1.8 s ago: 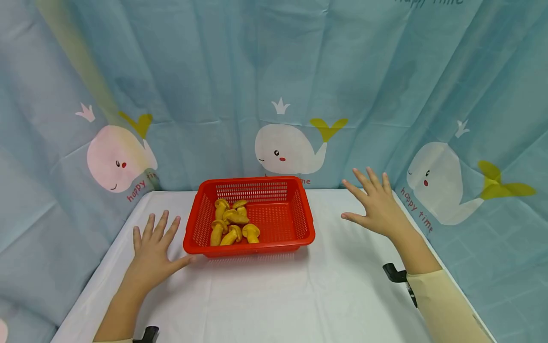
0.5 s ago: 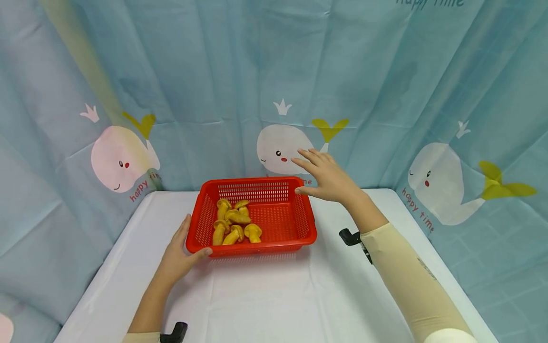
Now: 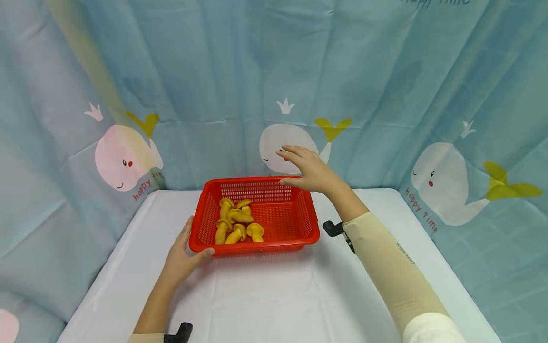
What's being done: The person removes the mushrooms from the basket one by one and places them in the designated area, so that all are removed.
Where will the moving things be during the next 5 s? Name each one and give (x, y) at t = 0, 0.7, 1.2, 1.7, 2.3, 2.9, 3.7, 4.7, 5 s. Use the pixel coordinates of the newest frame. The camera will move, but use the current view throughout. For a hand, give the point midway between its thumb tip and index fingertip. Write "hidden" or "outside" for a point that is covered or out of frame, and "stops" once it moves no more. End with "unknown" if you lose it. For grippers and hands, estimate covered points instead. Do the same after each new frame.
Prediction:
yellow mushroom: (245, 206) (245, 206) (245, 206) (245, 206) (245, 206) (245, 207) (250, 210) (247, 195) (252, 193)
right hand: (273, 167) (252, 168) (240, 178) (236, 192) (238, 201) (238, 205) (241, 204) (239, 190) (243, 185)

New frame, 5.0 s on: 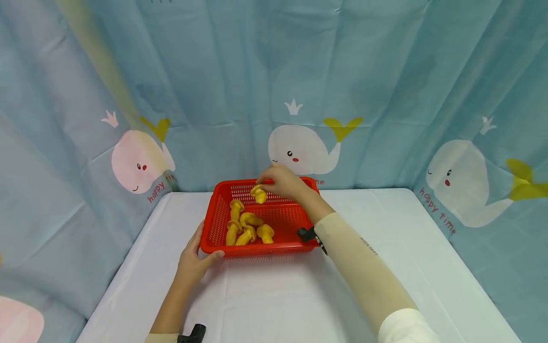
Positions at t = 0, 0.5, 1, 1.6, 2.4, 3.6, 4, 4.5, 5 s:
yellow mushroom: (259, 194) (275, 192) (300, 192) (325, 193) (338, 202) (338, 213) (341, 217) stops
right hand: (252, 187) (269, 183) (295, 183) (321, 185) (334, 195) (336, 206) (339, 210) stops

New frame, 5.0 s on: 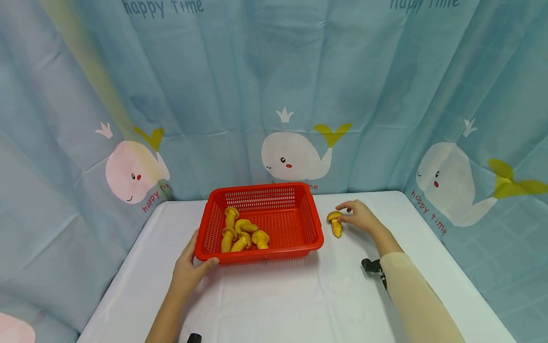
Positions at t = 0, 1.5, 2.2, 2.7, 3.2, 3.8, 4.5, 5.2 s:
right hand: (334, 215) (318, 193) (296, 176) (273, 171) (254, 175) (237, 187) (228, 203) (234, 215)

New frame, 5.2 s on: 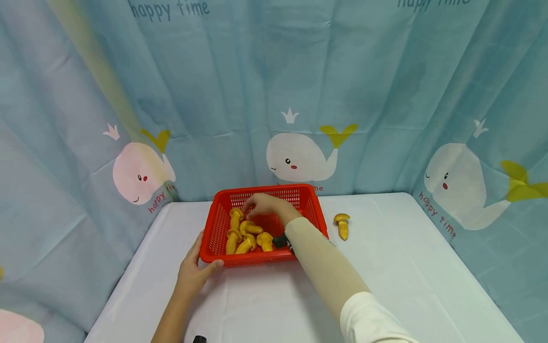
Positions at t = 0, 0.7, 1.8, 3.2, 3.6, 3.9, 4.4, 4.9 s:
yellow mushroom: (251, 228) (250, 229) (246, 224) (276, 214) (295, 213) (313, 212) (335, 211) (354, 208)
right hand: (239, 217) (241, 226) (236, 219) (268, 205) (288, 203) (308, 201) (332, 201) (354, 199)

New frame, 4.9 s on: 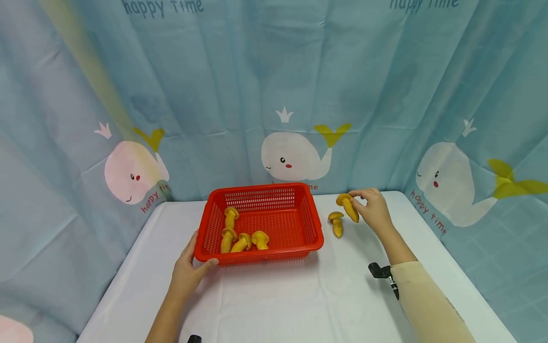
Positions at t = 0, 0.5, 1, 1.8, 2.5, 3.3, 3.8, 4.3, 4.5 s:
yellow mushroom: (348, 206) (355, 207) (356, 213) stops
right hand: (348, 197) (357, 200) (358, 206) (358, 212) (358, 212) (340, 205) (314, 191) (279, 179) (268, 174)

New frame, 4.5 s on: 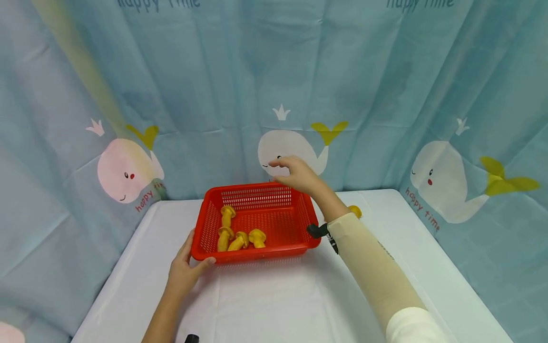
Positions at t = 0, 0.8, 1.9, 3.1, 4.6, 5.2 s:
yellow mushroom: (227, 215) (227, 215) (227, 215) (225, 219) (225, 203) (235, 197)
right hand: (265, 172) (235, 178) (222, 202) (221, 213) (219, 195) (231, 189)

